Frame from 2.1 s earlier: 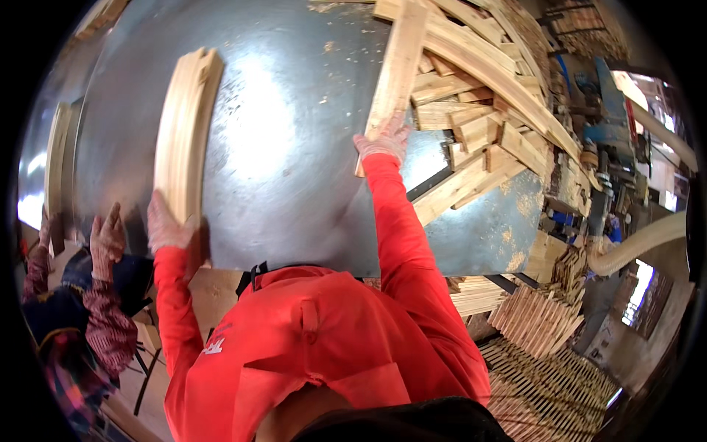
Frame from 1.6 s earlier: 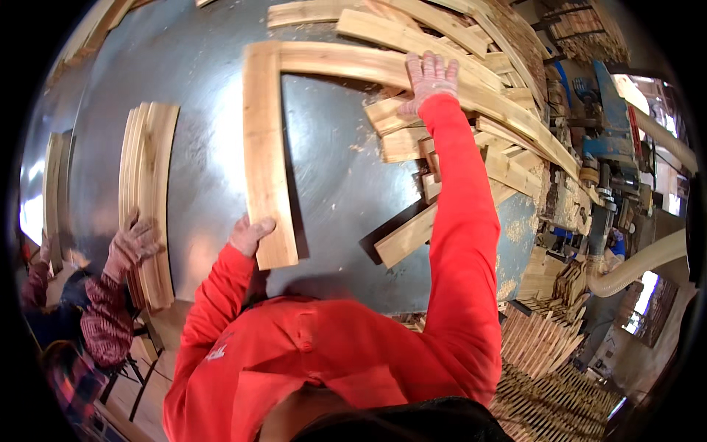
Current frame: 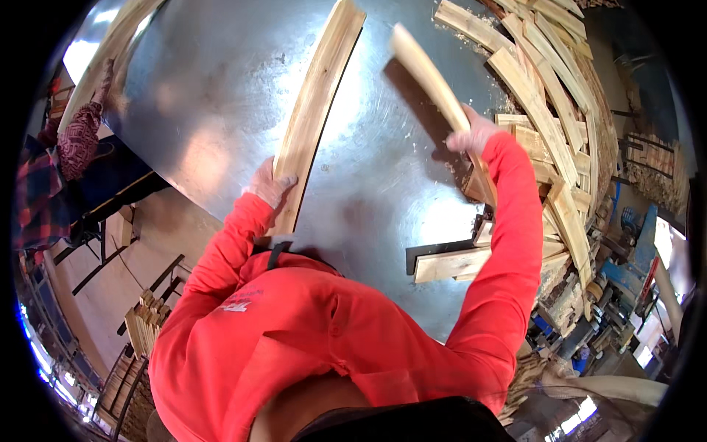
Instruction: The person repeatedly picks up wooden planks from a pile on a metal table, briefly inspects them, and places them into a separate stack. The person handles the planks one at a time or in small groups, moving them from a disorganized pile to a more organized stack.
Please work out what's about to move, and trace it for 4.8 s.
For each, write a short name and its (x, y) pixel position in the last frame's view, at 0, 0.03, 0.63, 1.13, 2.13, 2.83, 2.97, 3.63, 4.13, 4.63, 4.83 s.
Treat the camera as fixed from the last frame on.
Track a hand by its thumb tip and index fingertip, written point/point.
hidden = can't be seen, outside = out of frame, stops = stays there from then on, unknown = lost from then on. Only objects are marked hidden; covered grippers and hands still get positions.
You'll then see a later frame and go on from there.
wooden plank: (313, 110) (317, 110) (342, 83) (268, 65) (282, 90) (282, 90) hidden hidden hidden hidden hidden
wooden plank: (444, 102) (458, 115) (349, 79) (259, 56) hidden hidden hidden hidden hidden hidden hidden
wooden plank: (538, 110) (538, 110) (538, 110) (505, 151) (407, 139) (394, 138) (402, 132) (211, 83) (236, 59) stops
wooden plank: hidden hidden hidden (542, 117) (490, 154) (413, 154) (417, 133) hidden hidden hidden hidden
bundle of wooden planks: hidden hidden hidden hidden hidden hidden hidden (574, 232) (579, 235) (559, 211) (529, 212)
left hand: (295, 177)/(288, 160) (297, 176)/(289, 160) (327, 170)/(289, 124) (239, 154)/(221, 107) (376, 200)/(375, 188) (389, 187)/(381, 158) (384, 186)/(367, 157) (208, 162)/(185, 145) (592, 224)/(599, 200) (524, 205)/(528, 169) (471, 236)/(462, 190)
right hand: (452, 143)/(456, 112) (446, 132)/(445, 112) (346, 94)/(363, 94) (502, 162)/(507, 130) (498, 162)/(489, 157) (417, 124)/(434, 127) (387, 145)/(422, 128) (567, 223)/(556, 245) (572, 210)/(566, 243) (520, 204)/(529, 224) (477, 234)/(486, 230)

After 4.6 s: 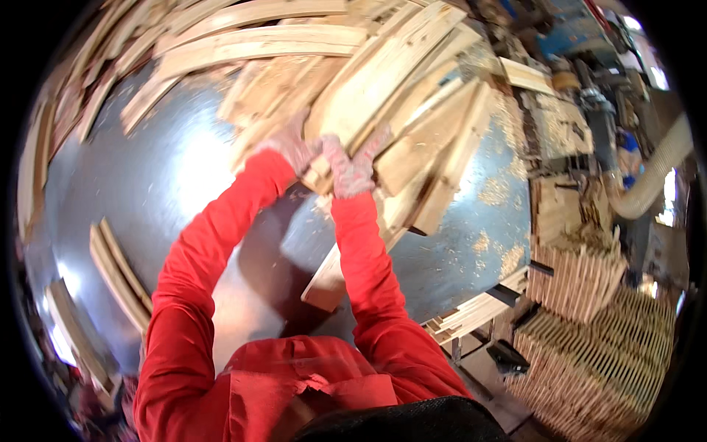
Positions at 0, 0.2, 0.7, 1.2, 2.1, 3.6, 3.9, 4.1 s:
bundle of wooden planks: (376, 86) (319, 150) (275, 228) (219, 246) (190, 279) (116, 301) (106, 306) (106, 306)
wooden plank: hidden hidden hidden hidden hidden (195, 86) (164, 202) (163, 227)
left hand: (331, 138)/(302, 102) (300, 243)/(264, 209) (271, 294)/(247, 266) (163, 304)/(171, 300) (188, 283)/(209, 266) (145, 346)/(121, 337) (158, 314)/(148, 304) (172, 286)/(179, 277)
right hand: (325, 144)/(384, 133) (309, 230)/(341, 200) (282, 280)/(306, 248) (295, 279)/(311, 251) (231, 315)/(235, 268) (243, 125)/(246, 95) (174, 267)/(184, 249) (264, 138)/(309, 130)

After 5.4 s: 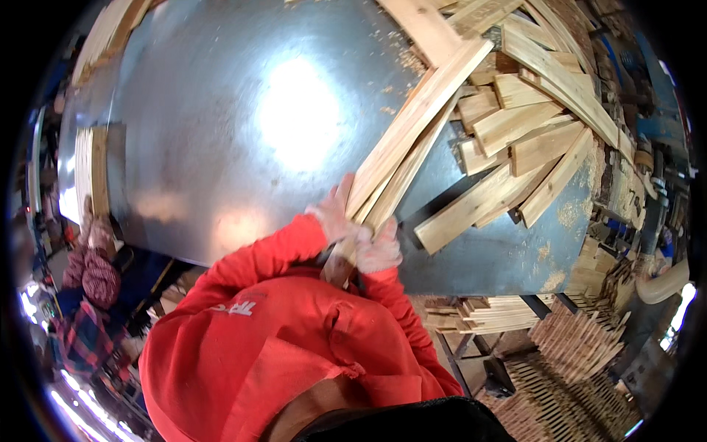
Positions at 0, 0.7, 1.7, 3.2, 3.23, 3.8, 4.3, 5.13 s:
wooden plank: (407, 138) (203, 197) (167, 159) (88, 181) (88, 181) hidden hidden hidden
wooden plank: (423, 30) (350, 135) (181, 158) hidden hidden hidden hidden hidden
wooden plank: hidden hidden (376, 73) (279, 129) (275, 132) (252, 115) (166, 162) (194, 190)
wooden plank: hidden hidden (506, 90) (429, 89) (437, 90) (232, 116) (158, 156) hidden
wooden plank: hidden hidden hidden hidden hidden (496, 20) (457, 10) (492, 28)
left hand: (365, 232)/(349, 177) (255, 235)/(267, 206) (188, 226)/(168, 212) (279, 152)/(285, 152) (280, 153)/(285, 151) (271, 155)/(267, 151) (177, 223)/(155, 216) (430, 58)/(418, 49)
right hand: (360, 229)/(387, 216) (297, 175)/(332, 148) (366, 88)/(407, 43) (343, 129)/(400, 105) (375, 115)/(434, 114) (254, 189)/(257, 173) (456, 48)/(479, 11) (571, 112)/(561, 112)

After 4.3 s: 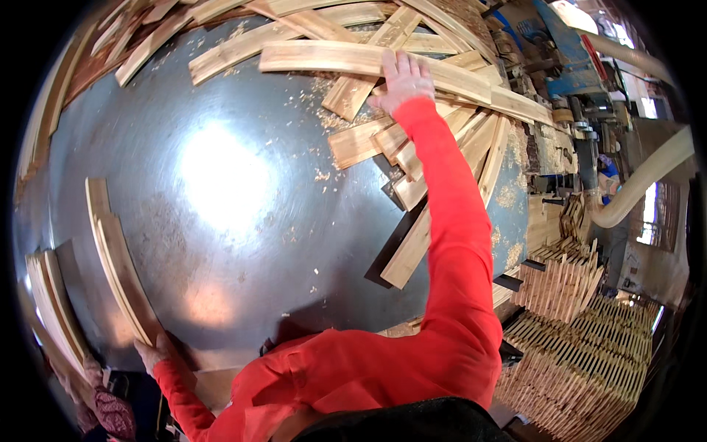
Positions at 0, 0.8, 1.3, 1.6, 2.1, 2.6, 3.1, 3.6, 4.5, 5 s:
wooden plank: (125, 280) (162, 310) stops
wooden plank: (373, 62) (415, 81) (476, 115) (352, 114) (241, 291) (229, 295) (238, 312) (245, 298) (227, 307) hidden
bundle of wooden planks: hidden (470, 90) (497, 98) (453, 104) (305, 206) (266, 304) (266, 304) (266, 304) (253, 325) (210, 291)
left hand: (158, 338)/(134, 337) (356, 122)/(341, 111) (426, 140)/(408, 125) (308, 199)/(295, 196) (220, 238)/(235, 239) (229, 270)/(226, 263) (238, 268)/(223, 252) (243, 267)/(225, 263) (231, 273)/(190, 261) (260, 280)/(213, 262)
right hand: (373, 95)/(390, 50) (488, 114)/(478, 114) (501, 91)/(489, 86) (469, 100)/(466, 93) (311, 236)/(329, 187) (270, 322)/(274, 266) (341, 257)/(350, 224) (280, 317)/(283, 273) (305, 315)/(272, 300) (267, 324)/(270, 263)

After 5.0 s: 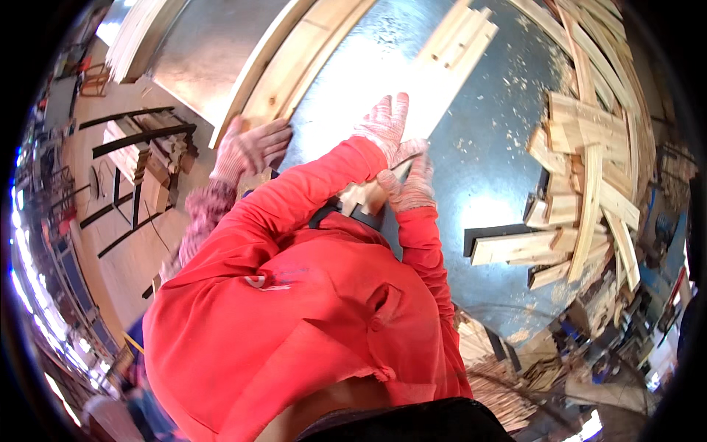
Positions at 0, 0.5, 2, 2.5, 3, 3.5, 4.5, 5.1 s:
bundle of wooden planks: (425, 94) (425, 60) (514, 79) (514, 79) (514, 79) hidden hidden hidden
wooden plank: hidden hidden (456, 131) (447, 122) (447, 136) (442, 135) (434, 120) (418, 143)
wooden plank: hidden hidden (625, 238) (625, 238) (562, 237) (550, 247) (441, 377) hidden
left hand: (413, 142)/(392, 91) (389, 127)/(357, 72) (448, 152)/(443, 146) (441, 151)/(433, 147) (443, 140)/(441, 134) (444, 131)/(441, 123) (458, 122)/(448, 113) (441, 138)/(435, 132)
right hand: (369, 177)/(423, 142) (352, 158)/(372, 129) (622, 152)/(636, 175) (616, 158)/(618, 171) (575, 319)/(574, 319) (560, 227)/(541, 265) (436, 360)/(436, 359) (453, 358)/(454, 360)

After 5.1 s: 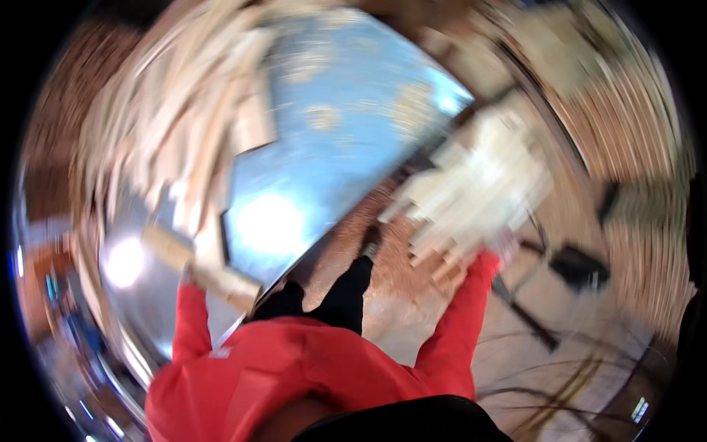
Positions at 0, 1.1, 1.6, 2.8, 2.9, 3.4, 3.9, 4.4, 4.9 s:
wooden plank: (201, 269) (175, 254) (158, 243) (167, 309) (165, 322) (138, 301) stops
wooden plank: hidden (136, 144) (135, 251) (155, 309) (155, 323) hidden hidden hidden hidden
short wooden plank: hidden (216, 69) (216, 69) (216, 69) (216, 69) (218, 92) (280, 74) hidden hidden
pair of wooden planks: hidden (135, 114) (135, 114) (135, 114) (135, 114) (135, 114) (161, 78) (162, 205) (175, 238)
pair of wooden planks: hidden hidden hidden hidden hidden (177, 31) (177, 31) (177, 51) (135, 221)
left hand: (186, 259)/(191, 258) (178, 262)/(184, 258) (164, 259)/(173, 252) (169, 316)/(166, 311) (175, 335)/(165, 334) (137, 239)/(127, 231) (186, 100)/(175, 88) (159, 261)/(181, 243) (188, 255)/(189, 243)
right hand: (501, 221)/(512, 214) (153, 155)/(165, 128) (162, 267)/(161, 241) (191, 163)/(180, 140) (198, 143)/(187, 120) (214, 116)/(192, 103) (267, 73)/(277, 68) (234, 10)/(252, 6) (166, 229)/(172, 194)

